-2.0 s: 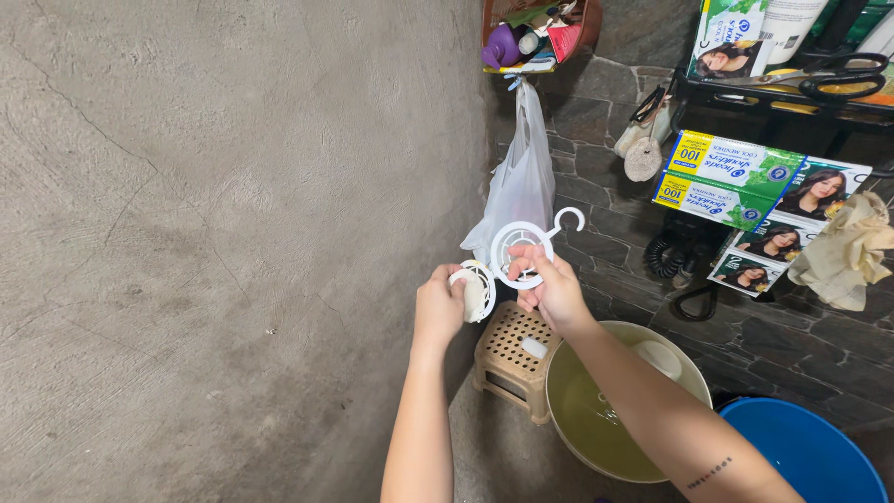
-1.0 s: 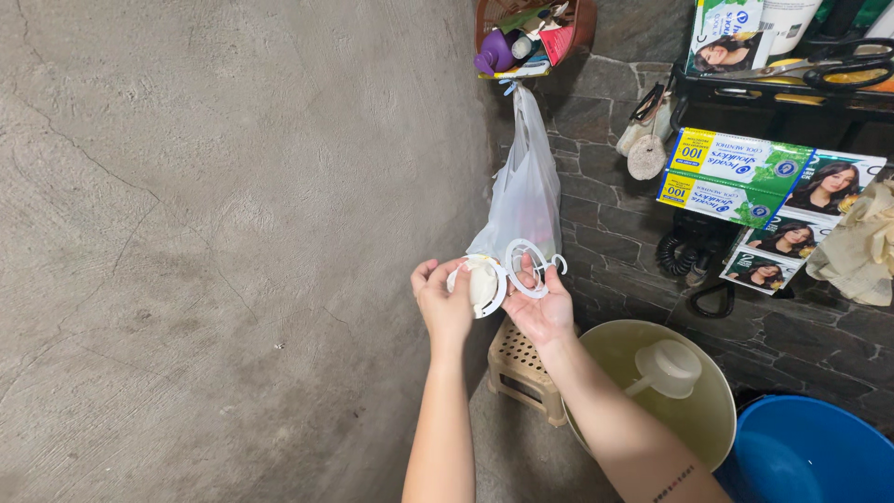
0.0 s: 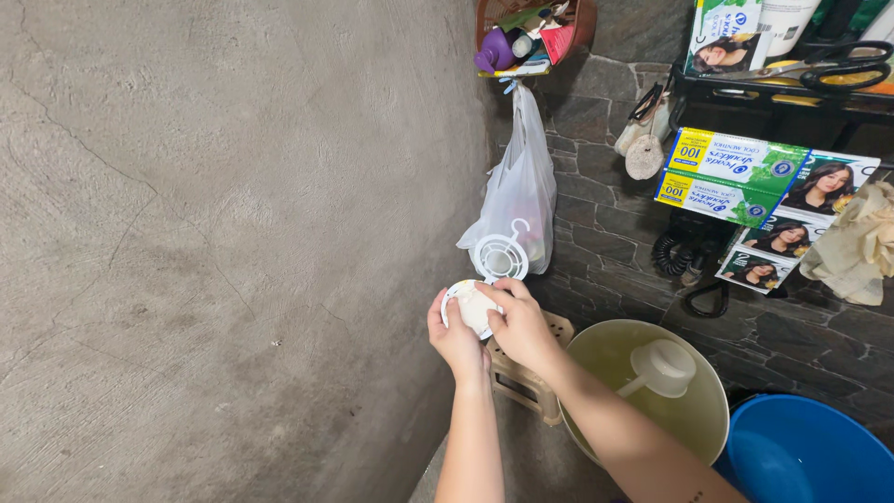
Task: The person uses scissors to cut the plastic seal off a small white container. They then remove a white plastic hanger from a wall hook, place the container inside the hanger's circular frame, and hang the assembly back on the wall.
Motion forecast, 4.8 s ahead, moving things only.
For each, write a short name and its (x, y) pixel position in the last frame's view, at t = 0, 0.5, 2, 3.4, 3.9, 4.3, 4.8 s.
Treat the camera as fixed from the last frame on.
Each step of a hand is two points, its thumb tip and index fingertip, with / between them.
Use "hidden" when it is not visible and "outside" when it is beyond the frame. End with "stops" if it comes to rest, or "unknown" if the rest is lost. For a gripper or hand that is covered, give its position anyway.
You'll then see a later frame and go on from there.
white plastic hanger with round cage and hook: (490, 274) (493, 282) (468, 295) (476, 316) (478, 291) (488, 314) (493, 325)
small round white deodorizer container: (474, 309) (476, 314) (467, 316) (477, 315) (481, 290) (490, 318) (493, 329)
left hand: (451, 301)/(447, 290) (450, 312)/(442, 304) (481, 349)/(441, 294) (457, 334)/(461, 301) (453, 320)/(451, 313) (457, 315)/(462, 313) (465, 311)/(473, 308)
right hand: (493, 310)/(479, 285) (504, 309)/(487, 285) (508, 313)/(493, 284) (496, 319)/(491, 277) (500, 301)/(496, 282) (499, 292)/(490, 281) (506, 296)/(499, 295)

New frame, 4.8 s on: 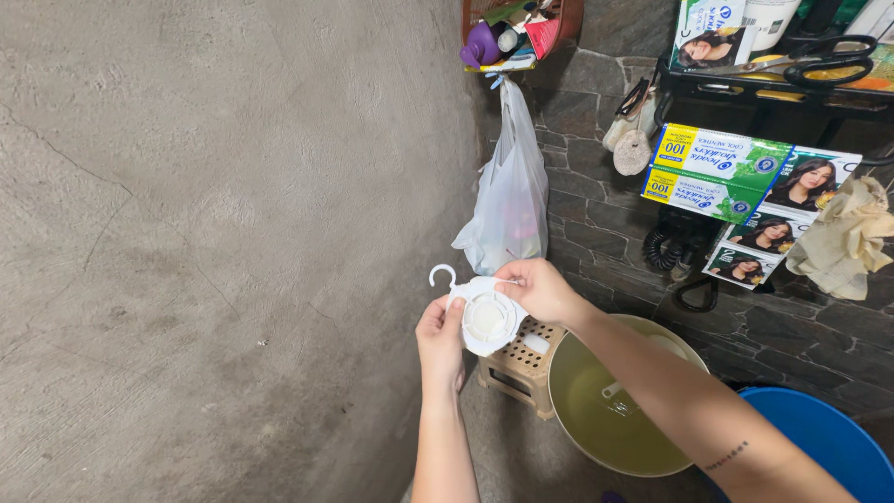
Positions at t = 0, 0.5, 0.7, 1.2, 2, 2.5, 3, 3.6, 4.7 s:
white plastic hanger with round cage and hook: (485, 316) (485, 311) (482, 304) (473, 302) (464, 301) (480, 290) (485, 302) (490, 331) (540, 262)
small round white deodorizer container: (485, 320) (485, 317) (486, 307) (478, 305) (468, 305) (480, 296) (488, 306) (493, 336) (543, 267)
left hand: (456, 302)/(464, 299) (455, 302)/(461, 294) (447, 306)/(452, 292) (452, 308)/(452, 298) (438, 299)/(443, 304) (440, 290)/(448, 282) (460, 290)/(464, 287) (466, 305)/(473, 306) (487, 233)/(443, 208)
right hand: (497, 287)/(491, 285) (487, 286)/(480, 282) (481, 271)/(471, 273) (478, 273)/(466, 274) (473, 344)/(461, 289) (499, 295)/(475, 278) (490, 283)/(481, 279) (481, 307)/(483, 302) (562, 241)/(560, 241)

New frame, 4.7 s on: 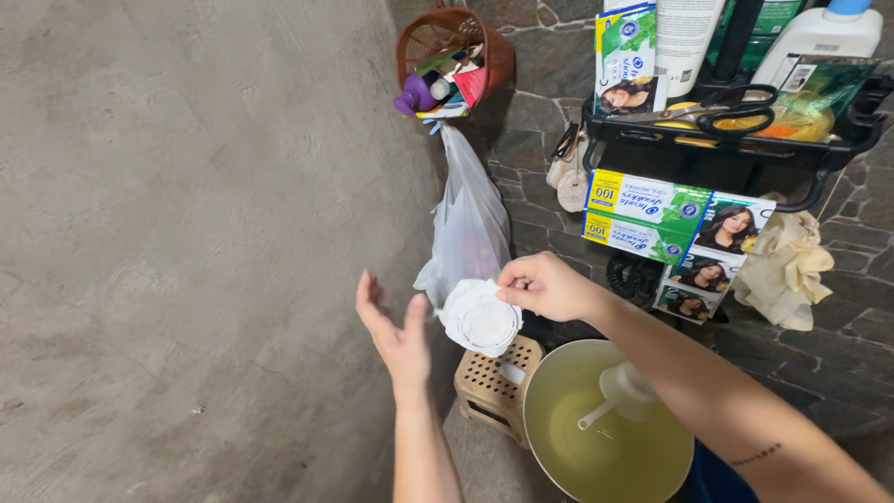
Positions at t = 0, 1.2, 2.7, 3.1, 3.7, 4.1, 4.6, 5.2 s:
white plastic hanger with round cage and hook: (481, 317) (415, 181) (393, 143) (365, 11) outside outside outside outside
small round white deodorizer container: (483, 323) (417, 186) (393, 146) (365, 18) outside outside outside outside
left hand: (416, 298)/(367, 278) (395, 218)/(396, 210) (366, 150)/(388, 132) (345, 14)/(375, 7) outside outside outside outside
right hand: (500, 295)/(499, 294) (453, 190)/(444, 188) (428, 124)/(419, 129) (394, 22)/outside outside outside outside outside

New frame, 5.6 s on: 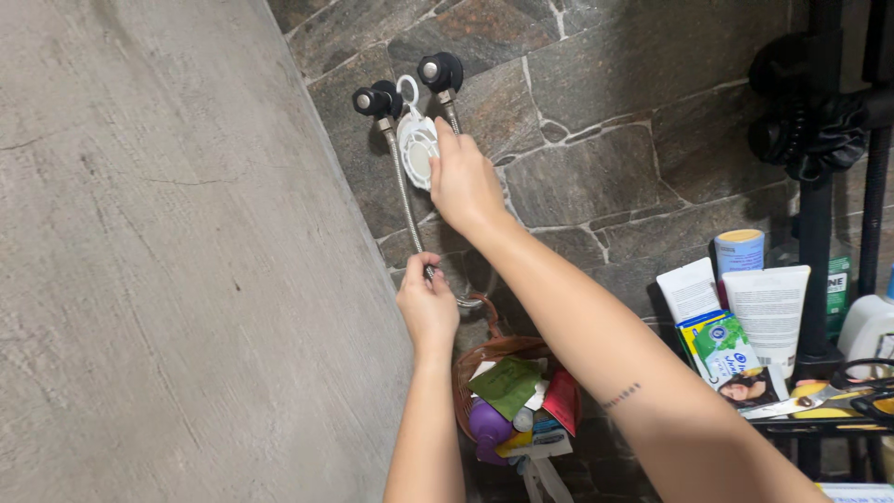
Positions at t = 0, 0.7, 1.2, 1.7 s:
white plastic hanger with round cage and hook: (420, 149) (381, 161) (402, 143) hidden
small round white deodorizer container: (420, 156) (381, 165) (404, 146) hidden
left hand: (435, 273)/(433, 260) (431, 274)/(425, 260) (450, 291)/(433, 273) outside
right hand: (433, 159)/(441, 118) (419, 170)/(416, 131) (455, 252)/(457, 209) outside

